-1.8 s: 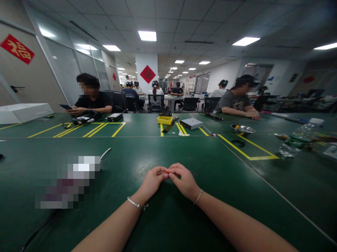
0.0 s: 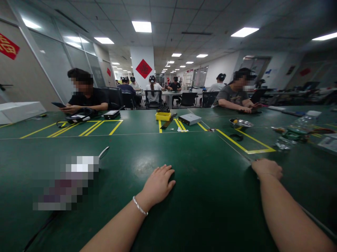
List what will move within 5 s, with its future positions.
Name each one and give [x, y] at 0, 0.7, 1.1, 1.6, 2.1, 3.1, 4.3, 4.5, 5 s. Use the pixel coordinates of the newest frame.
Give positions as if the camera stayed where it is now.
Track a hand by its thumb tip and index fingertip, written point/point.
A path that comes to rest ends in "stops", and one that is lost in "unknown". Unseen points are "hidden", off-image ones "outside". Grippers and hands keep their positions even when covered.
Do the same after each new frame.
small silver metal connector: [215, 166] [261, 164] [257, 161] [251, 158] [246, 154] hidden hidden hidden [171, 166]
left hand: [175, 182]/[176, 171] [177, 181]/[174, 168] [176, 180]/[174, 168] [176, 180]/[173, 168] [176, 176]/[175, 166] [175, 166]/[177, 173] [170, 163]/[173, 164] [171, 164]/[173, 163] [172, 168]/[170, 162]
right hand: [254, 162]/[260, 163] [194, 162]/[192, 157] [255, 157]/[267, 158] [255, 162]/[257, 162] [240, 154]/[241, 154] unknown

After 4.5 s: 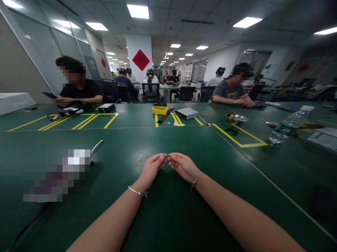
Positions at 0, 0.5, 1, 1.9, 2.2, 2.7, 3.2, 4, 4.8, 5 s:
small silver metal connector: hidden [164, 158] [165, 158] [164, 157] [166, 161] [166, 158] [167, 160] [163, 159] [164, 157] [186, 147]
left hand: [165, 157]/[168, 156] [166, 160]/[164, 156] [164, 157]/[166, 157] [161, 155]/[165, 161] [168, 163]/[167, 160] [164, 156]/[167, 163] [167, 161]/[167, 160] [166, 159]/[163, 158] [166, 161]/[162, 154] [169, 165]/[167, 152]
right hand: [172, 156]/[171, 156] [173, 154]/[171, 153] [173, 155]/[171, 156] [170, 160]/[171, 157] [173, 154]/[171, 158] [173, 155]/[171, 156] [171, 158]/[170, 156] [166, 161]/[164, 155] [167, 160]/[165, 155] [189, 145]/[186, 143]

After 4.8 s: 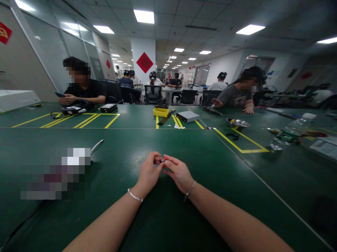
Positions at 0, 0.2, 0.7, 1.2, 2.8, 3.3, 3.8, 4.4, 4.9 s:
small silver metal connector: [163, 160] [185, 150] hidden hidden hidden [176, 156] hidden hidden hidden
small orange plastic cap: [165, 158] hidden hidden hidden hidden [257, 166] [257, 166] [240, 155] [170, 155]
left hand: [164, 164]/[161, 156] [167, 168]/[166, 155] [165, 169]/[167, 167] [165, 169]/[167, 166] [166, 170]/[169, 165] [167, 162]/[169, 157] [166, 161]/[167, 160] [166, 162]/[169, 160] [164, 160]/[166, 157]
right hand: [166, 163]/[163, 157] [189, 149]/[186, 146] [248, 160]/[247, 160] [242, 154]/[248, 153] unknown

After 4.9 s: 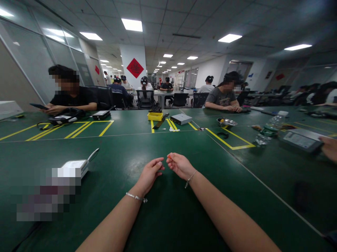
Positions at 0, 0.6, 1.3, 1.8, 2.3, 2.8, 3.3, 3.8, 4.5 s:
small orange plastic cap: [169, 157] [170, 161] [171, 160] [172, 160] [170, 158] [169, 157] [165, 159] [162, 161] [161, 164]
left hand: [163, 163]/[164, 160] [164, 169]/[162, 165] [166, 169]/[167, 165] [167, 170]/[166, 168] [167, 167]/[167, 165] [166, 171]/[165, 168] [167, 168]/[165, 168] stops
right hand: [169, 155]/[169, 158] [171, 163]/[169, 160] [172, 162]/[169, 160] [172, 162]/[170, 160] [172, 162]/[170, 161] [171, 162]/[170, 159] [166, 164]/[165, 162] [166, 164]/[164, 162] [166, 165]/[163, 164]

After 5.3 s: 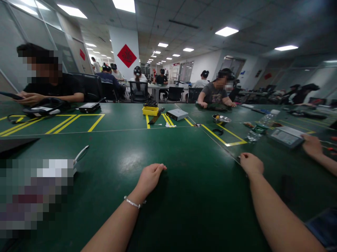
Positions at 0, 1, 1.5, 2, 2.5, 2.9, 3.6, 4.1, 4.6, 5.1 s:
small silver metal connector: hidden [249, 161] hidden hidden hidden hidden hidden [162, 169] [160, 169] [158, 168]
small orange plastic cap: hidden [247, 161] [247, 161] [247, 161] [247, 161] [247, 161] hidden hidden [173, 162] [173, 164]
left hand: [163, 165]/[167, 169] [168, 174]/[170, 167] [168, 177]/[173, 171] [168, 177]/[172, 173] [168, 176]/[172, 171] [168, 172]/[169, 174] [165, 165]/[166, 169] [166, 175]/[163, 169] [161, 163]/[163, 165] [163, 171]/[162, 166]
right hand: [242, 155]/[240, 156] [215, 155]/[210, 146] [244, 161]/[240, 157] [242, 159]/[242, 154] [236, 153]/[235, 151] [168, 175]/[164, 173] [239, 160]/[239, 160] [205, 152]/[200, 151] [170, 157]/[168, 162] [172, 159]/[169, 164]

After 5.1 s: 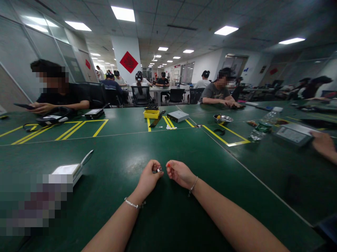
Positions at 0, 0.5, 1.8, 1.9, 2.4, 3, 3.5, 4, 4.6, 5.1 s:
small silver metal connector: [159, 170] [162, 168] [162, 166] [162, 166] [163, 168] [162, 169] [159, 169] [199, 149] [225, 155] [249, 161]
small orange plastic cap: [168, 165] [166, 167] [167, 164] [167, 164] [167, 167] [164, 168] [162, 169] hidden hidden [250, 160]
left hand: [162, 173]/[161, 168] [162, 167]/[164, 165] [162, 169]/[162, 165] [163, 170]/[161, 166] [162, 170]/[163, 170] [162, 170]/[160, 168] [161, 170]/[158, 169] [166, 174]/[165, 166] [167, 179]/[168, 171] [170, 184]/[169, 168]
right hand: [170, 161]/[168, 166] [167, 170]/[166, 165] [169, 165]/[167, 163] [168, 166]/[167, 162] [166, 166]/[166, 165] [166, 164]/[164, 166] [165, 167]/[161, 171] [201, 148]/[199, 147] [245, 155]/[244, 156] [174, 175]/[169, 165]

